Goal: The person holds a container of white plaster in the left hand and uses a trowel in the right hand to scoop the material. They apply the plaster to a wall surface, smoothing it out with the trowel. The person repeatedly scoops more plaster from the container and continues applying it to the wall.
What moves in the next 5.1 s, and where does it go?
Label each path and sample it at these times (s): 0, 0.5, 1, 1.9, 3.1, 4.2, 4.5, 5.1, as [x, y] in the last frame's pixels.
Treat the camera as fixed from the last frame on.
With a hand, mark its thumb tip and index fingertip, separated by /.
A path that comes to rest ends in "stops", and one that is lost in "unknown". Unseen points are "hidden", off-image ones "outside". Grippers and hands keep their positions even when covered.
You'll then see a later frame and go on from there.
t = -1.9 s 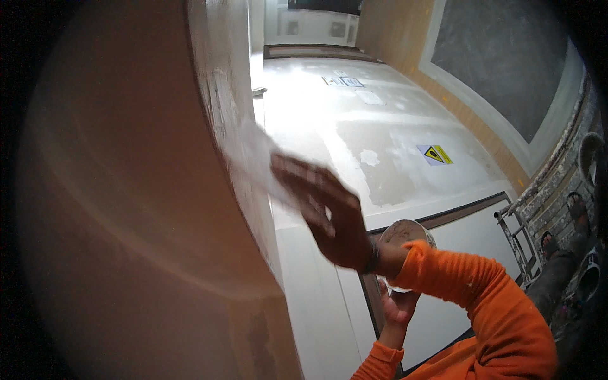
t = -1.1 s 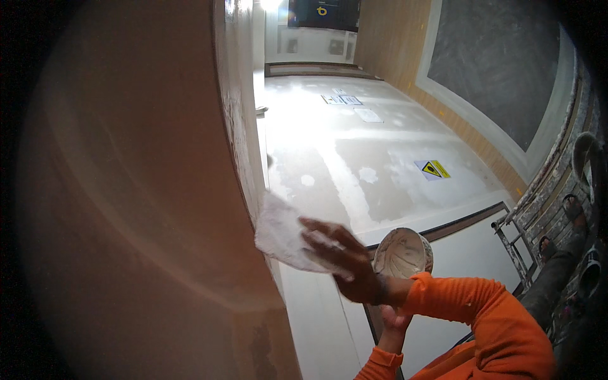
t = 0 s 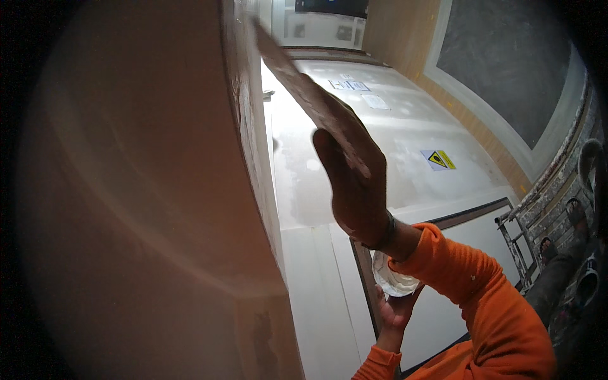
flat plaster scraper: [312, 100] [311, 153] [291, 154] [310, 126] [328, 67] [298, 205] [284, 232] [298, 184]
round plaster container: [396, 271] [401, 259] [395, 274] [396, 264] [403, 262] [400, 268] [394, 268] [401, 260]
left hand: [379, 285]/[397, 268] [377, 289]/[397, 273] [375, 291]/[393, 275] [377, 282]/[396, 268] [382, 283]/[403, 266] [374, 294]/[392, 281] [375, 297]/[396, 285] [376, 291]/[395, 278]
right hand: [312, 147]/[300, 103] [330, 192]/[315, 166] [309, 181]/[292, 147] [321, 182]/[310, 143] [349, 117]/[340, 79] [315, 211]/[307, 215] [290, 267]/[288, 231] [309, 214]/[307, 200]

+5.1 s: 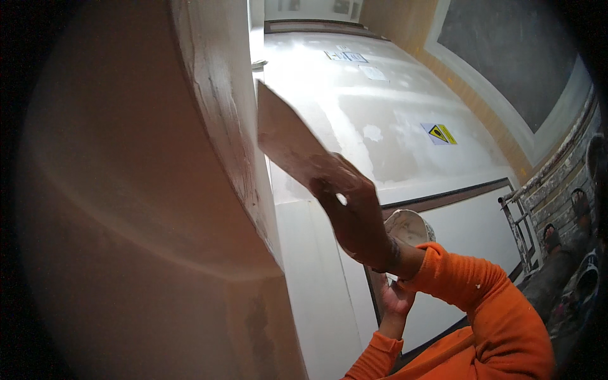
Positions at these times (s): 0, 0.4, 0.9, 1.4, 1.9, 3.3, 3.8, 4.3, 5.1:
flat plaster scraper: [296, 145] [311, 280] [298, 280] [293, 210] [284, 285] [321, 152] [287, 206] [295, 150] [266, 286]
round plaster container: [408, 237] [405, 245] [405, 249] [406, 242] [407, 245] [408, 246] [409, 240] [399, 258] [410, 244]
left hand: [381, 272]/[401, 257] [375, 284]/[398, 269] [371, 289]/[395, 273] [382, 276]/[403, 262] [381, 273]/[405, 257] [381, 275]/[404, 259] [380, 275]/[401, 259] [380, 275]/[400, 258] [375, 280]/[400, 262]
right hand: [312, 185]/[308, 167] [326, 287]/[316, 262] [313, 293]/[305, 263] [306, 221]/[301, 226] [298, 312]/[285, 284] [348, 190]/[332, 162] [318, 225]/[302, 203] [318, 150]/[306, 162] [293, 307]/[280, 277]

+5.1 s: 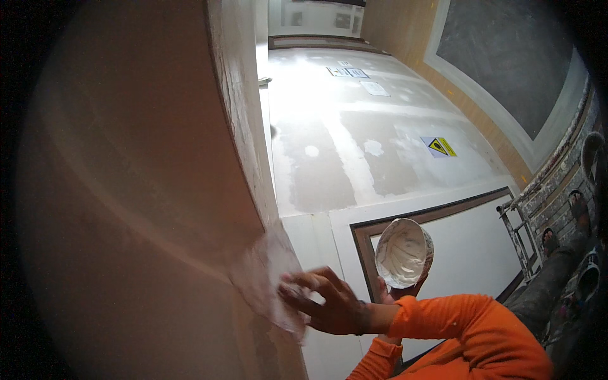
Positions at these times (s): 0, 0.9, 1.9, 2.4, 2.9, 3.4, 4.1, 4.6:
flat plaster scraper: [271, 283] [305, 254] [302, 166] [294, 207] [304, 179] [312, 255] [312, 240] [310, 250]
round plaster container: [404, 253] [402, 254] [393, 272] [399, 264] stops
right hand: [293, 303]/[282, 274] [321, 258]/[310, 246] [318, 176]/[311, 172] [322, 218]/[316, 219] [321, 203]/[316, 189] [327, 257]/[317, 246] [320, 256]/[319, 251] [329, 260]/[321, 254]

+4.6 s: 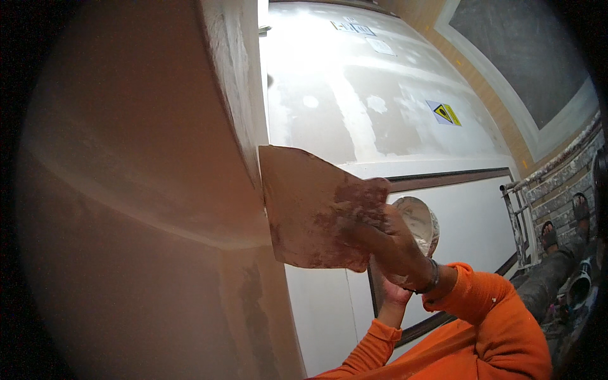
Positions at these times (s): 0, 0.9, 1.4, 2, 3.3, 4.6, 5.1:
flat plaster scraper: [318, 211] [321, 141] [328, 227] [320, 232] [307, 185] [306, 222] [311, 222]
right hand: [345, 226]/[332, 216] [333, 157]/[318, 134] [333, 238]/[322, 227] [329, 249]/[323, 240] [316, 214]/[312, 204] [317, 205]/[309, 216] [325, 207]/[314, 219]

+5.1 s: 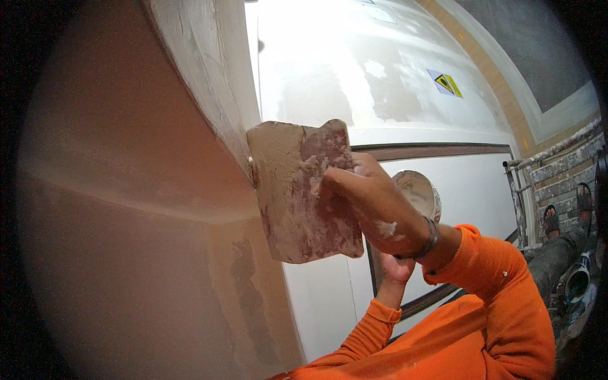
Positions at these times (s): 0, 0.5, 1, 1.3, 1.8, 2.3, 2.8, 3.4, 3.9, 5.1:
flat plaster scraper: [304, 192] [285, 210] [294, 179] [304, 206] [312, 210] [327, 188] [391, 163] [435, 173] [456, 221] [536, 70]
round plaster container: [414, 201] hidden hidden hidden hidden hidden [424, 208] [436, 199] [441, 203] [520, 181]
right hand: [323, 172]/[309, 188] [289, 232]/[280, 195] [308, 194]/[295, 169] [316, 217]/[304, 197] [313, 245]/[303, 213] [334, 219]/[331, 195] [418, 171]/[416, 144] [455, 172]/[436, 169] [456, 204]/[454, 200] [515, 83]/[508, 80]

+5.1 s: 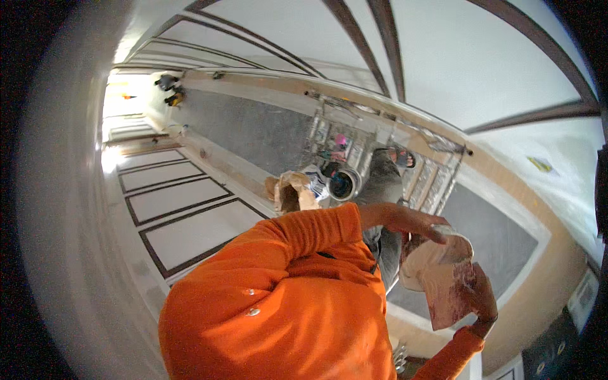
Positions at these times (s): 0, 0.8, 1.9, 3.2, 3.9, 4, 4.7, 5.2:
flat plaster scraper: [448, 293] [459, 275] [461, 209] [476, 221] [485, 192] [479, 195] [488, 239] [480, 198]
round plaster container: [437, 257] [444, 238] [471, 167] [482, 160] [484, 158] [487, 156] [488, 136] [483, 158]
left hand: [441, 242]/[445, 232] [446, 224]/[451, 215] [465, 157]/[466, 148] [466, 127]/[470, 132] [461, 135]/[467, 138] [462, 135]/[468, 138] [464, 121]/[469, 113] [473, 152]/[476, 132]
right hand: [459, 281]/[465, 274] [471, 265]/[475, 260] [469, 191]/[470, 188] [488, 240]/[497, 233] [463, 218]/[477, 194] [453, 215]/[466, 189] [471, 261]/[484, 242] [485, 218]/[487, 205]

